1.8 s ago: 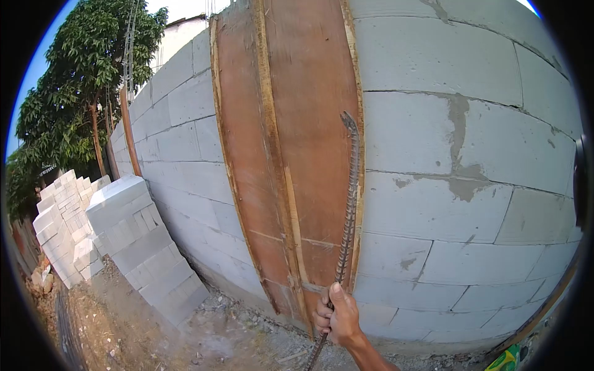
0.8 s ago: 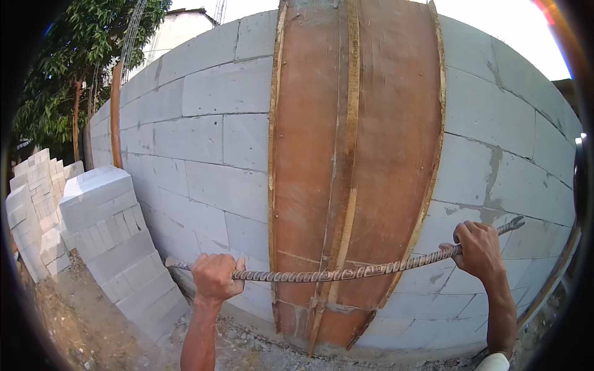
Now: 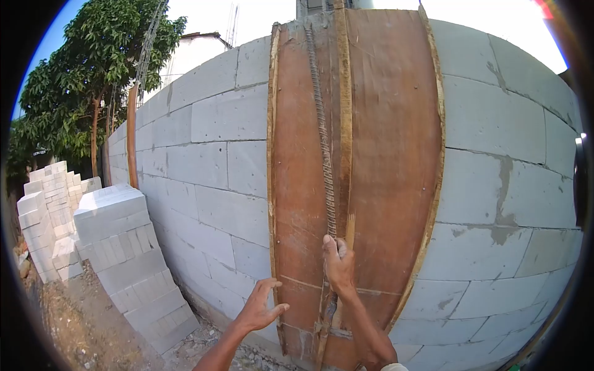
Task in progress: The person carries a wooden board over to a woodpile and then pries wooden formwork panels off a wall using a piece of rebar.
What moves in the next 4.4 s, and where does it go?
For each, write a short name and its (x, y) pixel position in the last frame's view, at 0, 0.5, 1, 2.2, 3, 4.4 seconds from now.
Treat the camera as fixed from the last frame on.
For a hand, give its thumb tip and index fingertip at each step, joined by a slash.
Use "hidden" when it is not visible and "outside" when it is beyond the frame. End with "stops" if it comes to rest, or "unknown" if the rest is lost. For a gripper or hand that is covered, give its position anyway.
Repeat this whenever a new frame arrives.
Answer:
ribbed steel rebar pry bar: (329, 181) (316, 125) (310, 116) (237, 32) hidden outside
left hand: (287, 308)/(278, 285) (274, 359)/(275, 357) (306, 280)/(295, 246) (44, 113)/(71, 79) outside outside
right hand: (328, 237)/(324, 251) (309, 165)/(312, 179) (307, 148)/(299, 160) (206, 46)/(183, 85) outside/(179, 8) outside

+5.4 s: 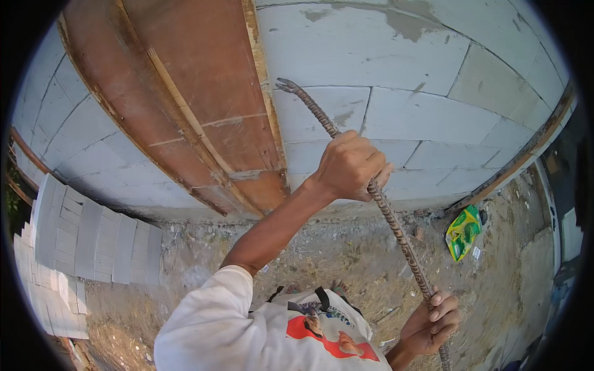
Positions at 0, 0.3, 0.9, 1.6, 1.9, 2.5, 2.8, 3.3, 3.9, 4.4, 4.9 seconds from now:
ribbed steel rebar pry bar: (390, 218) (358, 225) (359, 220) (393, 181) (365, 209) (308, 244) (299, 238) (297, 232) (297, 238) (329, 235) (365, 218)
left hand: (385, 166)/(368, 172) (359, 168)/(345, 175) (354, 170)/(341, 175) (378, 145)/(370, 151) (354, 193)/(353, 189) (294, 235)/(298, 225) (287, 226)/(291, 218) (290, 221)/(291, 217) (297, 217)/(288, 216) (326, 200)/(312, 204) (292, 149)/(282, 142)
right hand: (458, 326)/(434, 330) (387, 337)/(377, 299) (386, 336)/(404, 327) (451, 269)/(459, 258) (415, 281)/(421, 287) (318, 319)/(322, 331) (308, 308)/(312, 318) (306, 318)/(310, 325) (308, 359)/(321, 366) (365, 328)/(376, 342) (424, 260)/(440, 264)

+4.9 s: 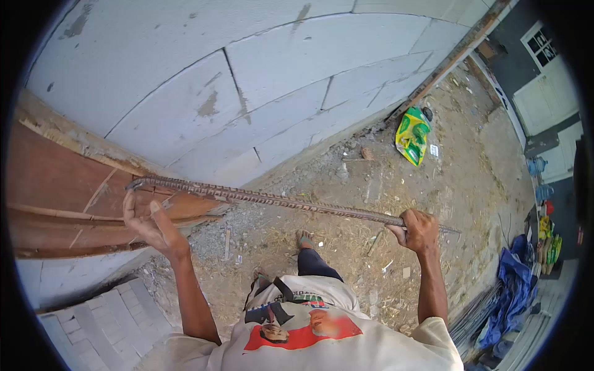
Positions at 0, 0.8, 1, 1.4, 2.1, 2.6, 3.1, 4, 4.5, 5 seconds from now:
ribbed steel rebar pry bar: (297, 204) (256, 129) (253, 122) (269, 159) (274, 268) (273, 269) (268, 259) (263, 148) (277, 148) (279, 254)
left hand: (160, 201)/(148, 196) (136, 179)/(142, 181) (137, 180)/(141, 180) (136, 178)/(139, 180) (138, 264)/(146, 265) (206, 246)/(207, 247) (199, 217)/(200, 223) (204, 166)/(206, 178) (169, 215)/(177, 208) (165, 220)/(189, 221)
right hand: (388, 226)/(408, 223) (349, 111)/(360, 103) (341, 103)/(348, 94) (340, 163)/(349, 156) (360, 302)/(374, 303) (321, 333)/(336, 339) (347, 300)/(366, 304) (361, 124)/(374, 116) (362, 136)/(377, 128) (356, 278)/(371, 280)

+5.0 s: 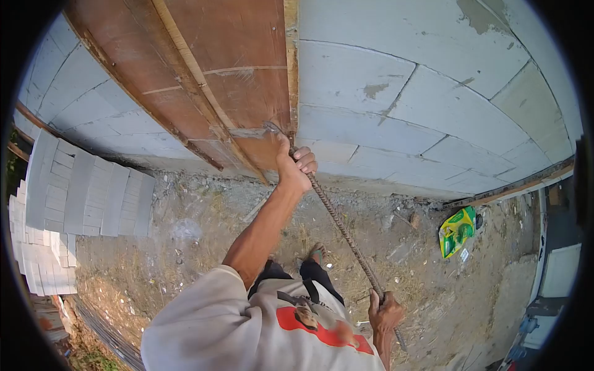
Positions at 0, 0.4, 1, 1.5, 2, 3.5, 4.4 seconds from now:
ribbed steel rebar pry bar: (343, 230) (281, 259) (279, 284) (303, 292) (306, 263) (288, 251) (350, 232)
left hand: (274, 137)/(294, 154) (178, 200)/(206, 199) (212, 198)/(214, 200) (247, 187)/(241, 188) (285, 223)/(288, 228) (289, 212)/(294, 225) (327, 194)/(335, 204)
right hand: (373, 296)/(382, 304) (312, 338)/(322, 346) (311, 346)/(322, 354) (319, 353)/(328, 361) (310, 317)/(315, 322) (282, 298)/(289, 295) (368, 262)/(375, 265)

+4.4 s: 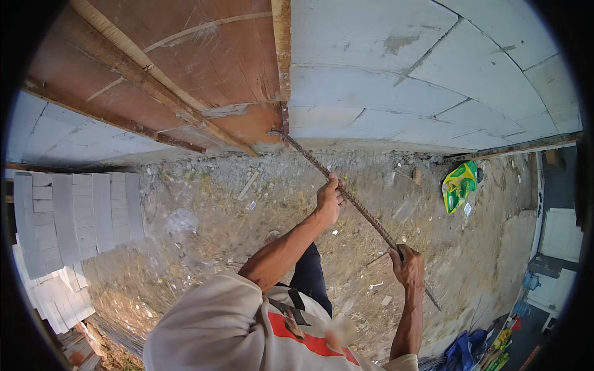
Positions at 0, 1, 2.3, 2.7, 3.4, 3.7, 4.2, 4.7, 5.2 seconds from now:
ribbed steel rebar pry bar: (367, 215) (381, 133) (349, 263) (341, 277) (354, 208) (371, 187) (374, 201) (339, 197) (352, 212)
left hand: (334, 172)/(344, 182) (274, 134)/(270, 141) (310, 228)/(314, 232) (332, 231)/(343, 241) (338, 166)/(341, 176) (347, 156)/(351, 164) (356, 168)/(357, 177) (321, 167)/(322, 176) (342, 184)/(341, 193)
right hand: (391, 250)/(398, 250) (430, 143)/(437, 139) (351, 329)/(352, 336) (346, 335)/(349, 340) (381, 266)/(381, 261) (409, 240)/(409, 233) (405, 255)/(403, 244) (363, 248)/(366, 235) (368, 265)/(364, 265)

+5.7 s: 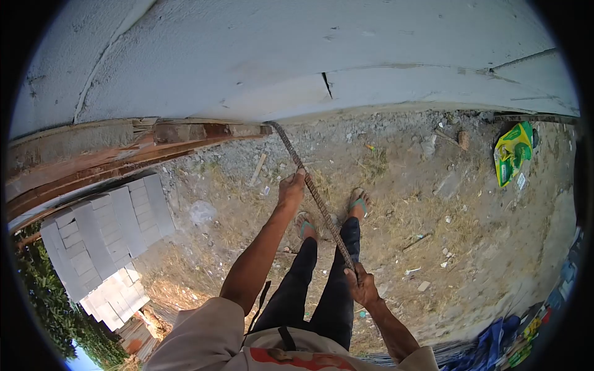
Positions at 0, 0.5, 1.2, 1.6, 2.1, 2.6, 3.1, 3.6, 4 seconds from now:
ribbed steel rebar pry bar: (319, 202) (340, 214) (344, 191) (346, 213) (315, 209) (493, 314) outside hidden hidden
left hand: (302, 171)/(311, 178) (318, 177)/(323, 187) (312, 155)/(322, 163) (325, 174)/(332, 182) (291, 189)/(302, 196) (293, 297)/(306, 308) outside (518, 324)/(497, 337) unknown
right hand: (346, 272)/(348, 266) (354, 282)/(358, 280) (386, 253)/(394, 253) (371, 276)/(375, 281) (353, 290)/(364, 292) (390, 337)/(392, 339) unknown

